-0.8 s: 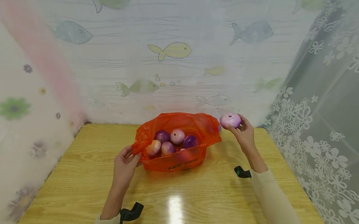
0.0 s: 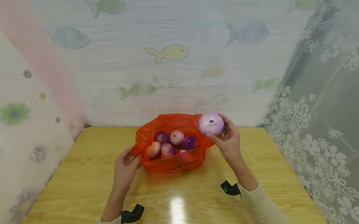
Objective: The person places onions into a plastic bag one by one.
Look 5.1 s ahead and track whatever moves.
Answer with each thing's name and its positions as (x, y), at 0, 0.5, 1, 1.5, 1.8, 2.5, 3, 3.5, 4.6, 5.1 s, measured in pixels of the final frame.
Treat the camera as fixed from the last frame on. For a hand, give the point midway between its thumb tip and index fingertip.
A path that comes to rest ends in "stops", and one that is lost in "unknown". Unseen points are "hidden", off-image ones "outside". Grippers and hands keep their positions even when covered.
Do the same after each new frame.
pale lilac onion: (211, 124) (187, 136) (179, 140) (176, 140) (176, 138) (167, 141) (165, 161) stops
right hand: (212, 125) (187, 135) (178, 138) (174, 139) (175, 137) (167, 138) (169, 137) (193, 122) (217, 123) (215, 127)

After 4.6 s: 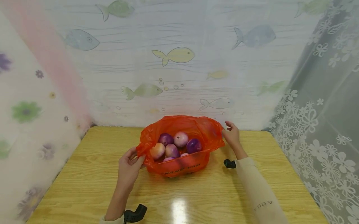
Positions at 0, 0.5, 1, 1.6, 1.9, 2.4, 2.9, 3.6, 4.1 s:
violet onion: hidden (223, 130) (222, 130) (222, 124) (225, 115) (222, 111) (209, 118) (191, 130) (181, 136)
right hand: (222, 126) (219, 129) (219, 130) (223, 124) (226, 114) (224, 110) (210, 116) (191, 129) (180, 133)

